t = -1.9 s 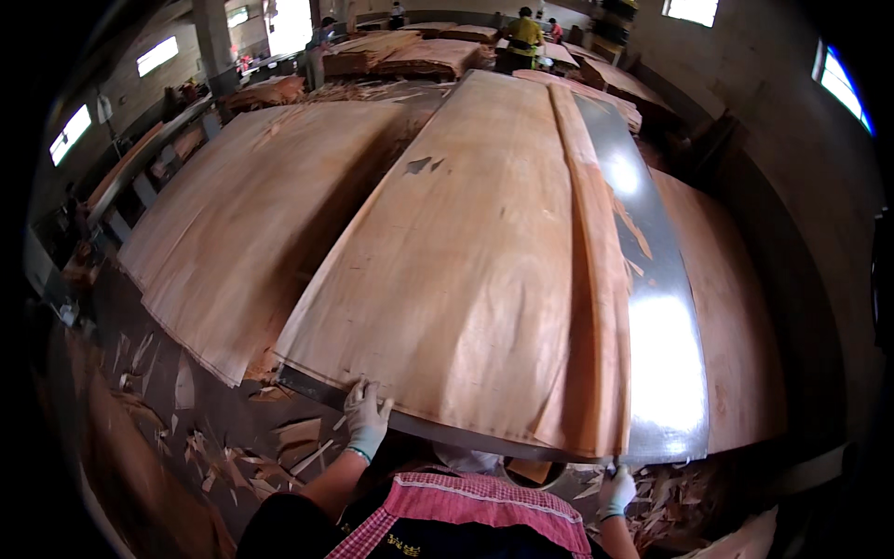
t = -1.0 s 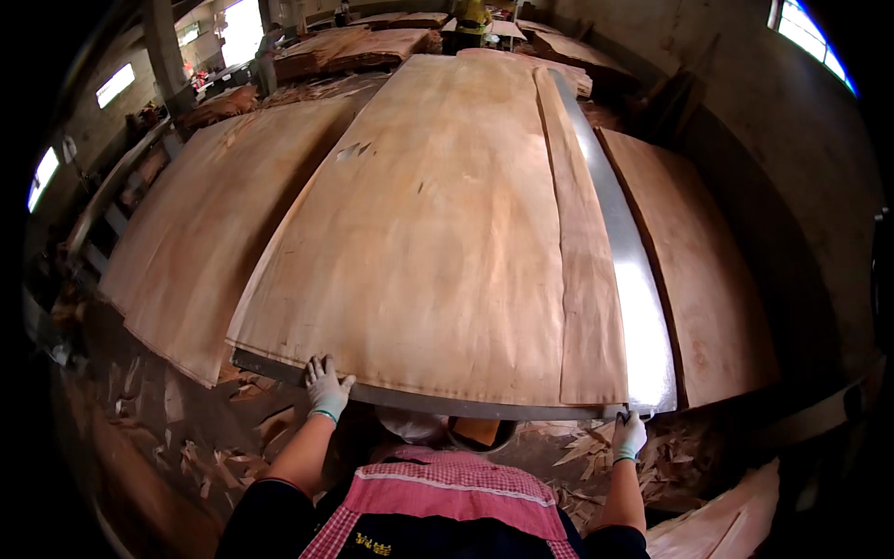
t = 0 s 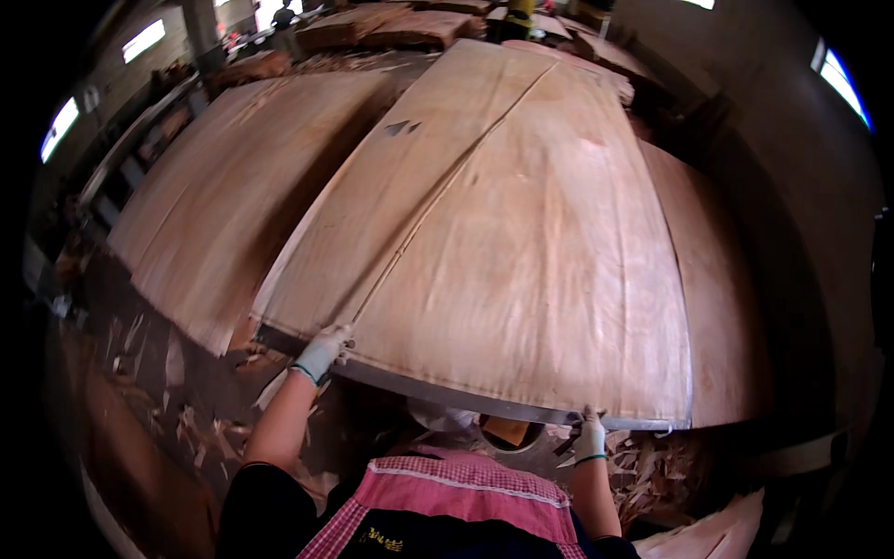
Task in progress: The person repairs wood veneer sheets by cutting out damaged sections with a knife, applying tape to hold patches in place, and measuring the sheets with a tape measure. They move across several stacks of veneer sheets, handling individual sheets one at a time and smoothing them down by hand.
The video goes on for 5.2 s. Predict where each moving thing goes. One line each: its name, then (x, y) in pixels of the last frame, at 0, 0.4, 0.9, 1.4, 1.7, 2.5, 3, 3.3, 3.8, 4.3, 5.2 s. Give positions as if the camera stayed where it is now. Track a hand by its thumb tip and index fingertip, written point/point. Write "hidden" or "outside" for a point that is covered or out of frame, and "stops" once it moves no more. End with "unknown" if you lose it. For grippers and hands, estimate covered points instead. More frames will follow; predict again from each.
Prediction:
large pale veneer sheet: (548, 245) (515, 244) (514, 231) (552, 244) (563, 266) (640, 338) (596, 213) stops
black-handled knife: (576, 426) (583, 428) (593, 414) (593, 426) (609, 448) hidden hidden hidden hidden outside (230, 261)
narrow pink veneer strip: hidden hidden hidden hidden hidden hidden hidden hidden outside outside (206, 269)
left hand: (347, 330)/(350, 339) (320, 344)/(326, 354) (321, 338)/(324, 343) (330, 349)/(332, 352) (339, 349)/(341, 367) (491, 413)/(494, 415) unknown
right hand: (582, 400)/(574, 409) (597, 407)/(594, 413) (608, 393)/(606, 399) (601, 408)/(600, 410) (634, 429)/(624, 423) outside outside outside outside outside (230, 261)/(229, 255)

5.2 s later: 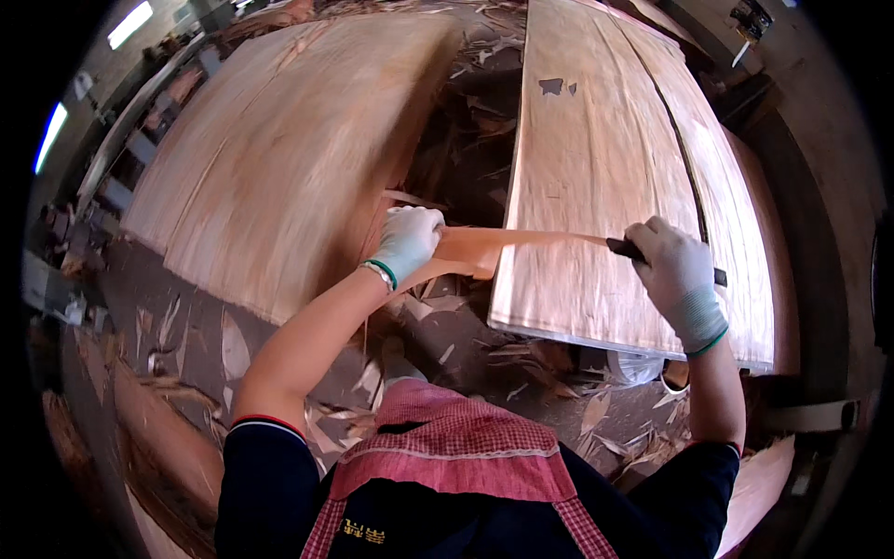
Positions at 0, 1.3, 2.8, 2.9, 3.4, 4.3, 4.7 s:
black-handled knife: (645, 254) (581, 274) (645, 146) (639, 158) (649, 153) (678, 215) (658, 140)
narrow pink veneer strip: (482, 247) (613, 170) (653, 168) (653, 168) (643, 158) (646, 175) (647, 142)
left hand: (434, 234)/(438, 229) (619, 150)/(622, 157) (645, 143)/(654, 138) (645, 147)/(651, 144) (645, 153)/(656, 136) (642, 155)/(645, 154) (636, 152)/(635, 155)
right hand: (639, 253)/(640, 246) (619, 282)/(614, 286) (645, 147)/(646, 152) (640, 164)/(641, 169) (653, 160)/(653, 162) (671, 213)/(676, 218) (665, 150)/(672, 143)

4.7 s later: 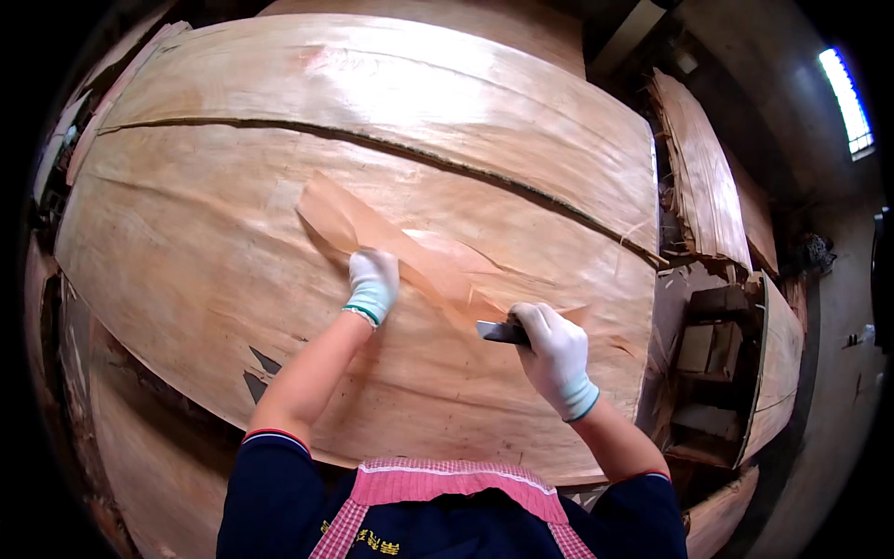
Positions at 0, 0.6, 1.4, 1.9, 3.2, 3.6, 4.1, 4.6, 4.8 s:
black-handled knife: (508, 333) (764, 250) outside (365, 72) (461, 285) (417, 336) (419, 297) (475, 303) (510, 278)
narrow pink veneer strip: (419, 268) (555, 387) stops
white tape strip: hidden outside outside (314, 33) (406, 268) (386, 307) (391, 261) (453, 289) (491, 273)
left hand: (395, 260)/(397, 261) (454, 341)/(468, 319) (287, 189)/(287, 169) outside (393, 277)/(403, 266) (373, 270)/(375, 272) (389, 227)/(384, 209) (440, 297)/(448, 267) (449, 292)/(456, 265)
right hand: (531, 328)/(530, 314) (762, 250)/(763, 239) outside (344, 75)/(348, 82) (429, 289)/(426, 289) (405, 335)/(407, 340) (402, 295)/(400, 301) (457, 300)/(459, 306) (496, 288)/(500, 292)

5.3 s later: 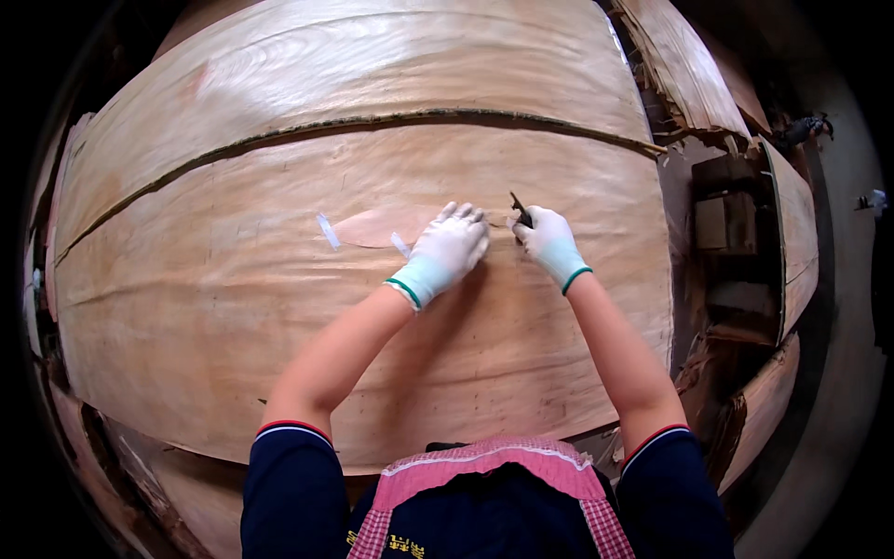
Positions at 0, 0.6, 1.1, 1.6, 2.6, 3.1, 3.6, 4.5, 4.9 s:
black-handled knife: (522, 215) (598, 324) (659, 389) (709, 386) (717, 121) (738, 119) (748, 171) hidden hidden
wide pink veneer sheet: (684, 67) (684, 67) (684, 67) (684, 67) (727, 82) (735, 78) (744, 103) (761, 398) (727, 436)
left hand: (480, 241)/(483, 214) (376, 247)/(371, 222) (535, 382)/(540, 362) (635, 385)/(641, 362) (714, 281)/(709, 276) (740, 192)/(736, 189) (719, 117)/(713, 116) (780, 439)/(783, 439) (718, 528)/(719, 530)
right hand: (510, 225)/(521, 231) (587, 315)/(583, 326) (658, 387)/(646, 383) (709, 378)/(701, 379) (716, 123)/(718, 124) (736, 119)/(736, 119) (750, 173)/(744, 169) (764, 241)/(759, 248) (728, 317)/(720, 325)

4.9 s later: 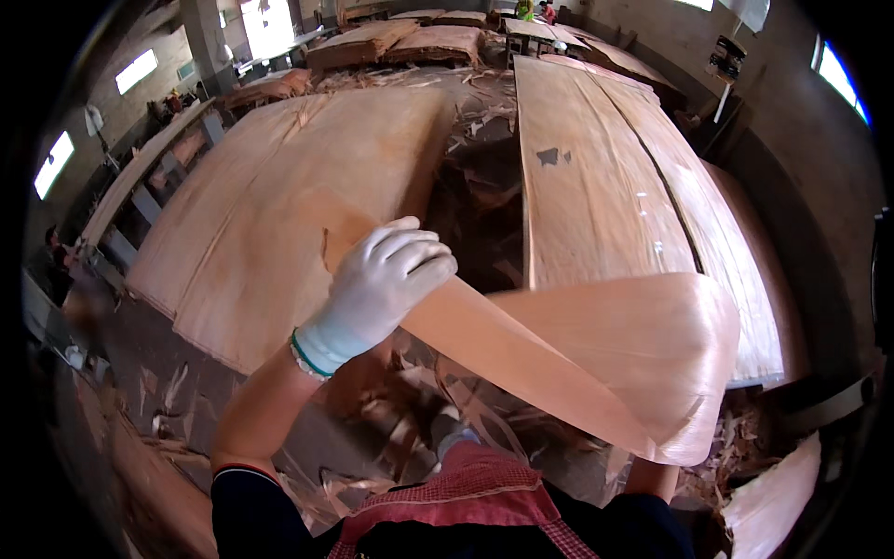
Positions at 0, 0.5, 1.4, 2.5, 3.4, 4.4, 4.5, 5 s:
black-handled knife: hidden hidden (614, 240) (547, 226) (549, 214) (547, 194) (546, 184) (569, 138)
wide pink veneer sheet: (573, 363) (535, 255) (595, 170) (579, 211) (574, 201) (564, 200) (555, 199) (555, 199)
left hand: (433, 283)/(443, 270) (483, 113)/(492, 107) (540, 52)/(546, 47) (536, 112)/(535, 117) (549, 103)/(546, 106) (550, 141)/(557, 139) (558, 149)/(567, 145) (562, 140)/(570, 132)
right hand: (683, 334)/(673, 330) (679, 276)/(671, 273) (661, 218)/(660, 219) (570, 227)/(565, 231) (574, 215)/(571, 217) (543, 190)/(541, 197) (540, 180)/(541, 186) (564, 140)/(566, 145)

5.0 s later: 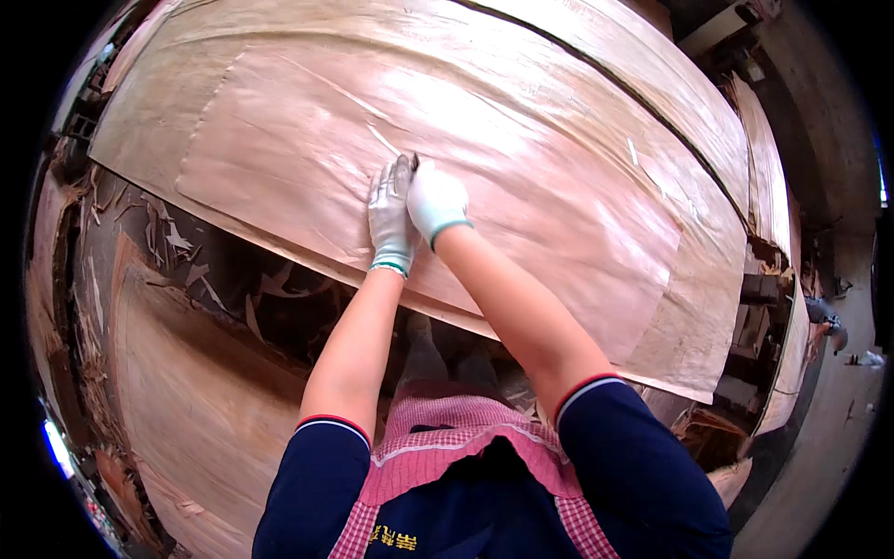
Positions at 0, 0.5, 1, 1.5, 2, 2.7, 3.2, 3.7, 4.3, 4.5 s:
black-handled knife: (415, 165) (491, 302) (672, 310) (597, 218) (465, 162) (510, 142) (511, 139) (616, 235) (637, 348) (638, 336)
wide pink veneer sheet: (426, 182) (426, 182) (426, 182) (426, 182) (426, 182) (426, 182) (426, 182) (426, 182) (481, 227) (484, 224)
left hand: (414, 186)/(404, 154) (468, 225)/(469, 196) (525, 268)/(530, 239) (426, 167)/(403, 135) (412, 176)/(406, 144) (501, 146)/(499, 119) (516, 159)/(495, 108) (575, 193)/(577, 168) (616, 305)/(626, 280) (618, 302)/(627, 277)
right hand: (424, 184)/(430, 184) (505, 317)/(513, 313) (663, 313)/(663, 310) (596, 226)/(601, 222) (485, 162)/(487, 159) (523, 155)/(529, 158) (529, 141)/(531, 137) (621, 248)/(627, 246) (631, 352)/(639, 350) (619, 340)/(636, 334)

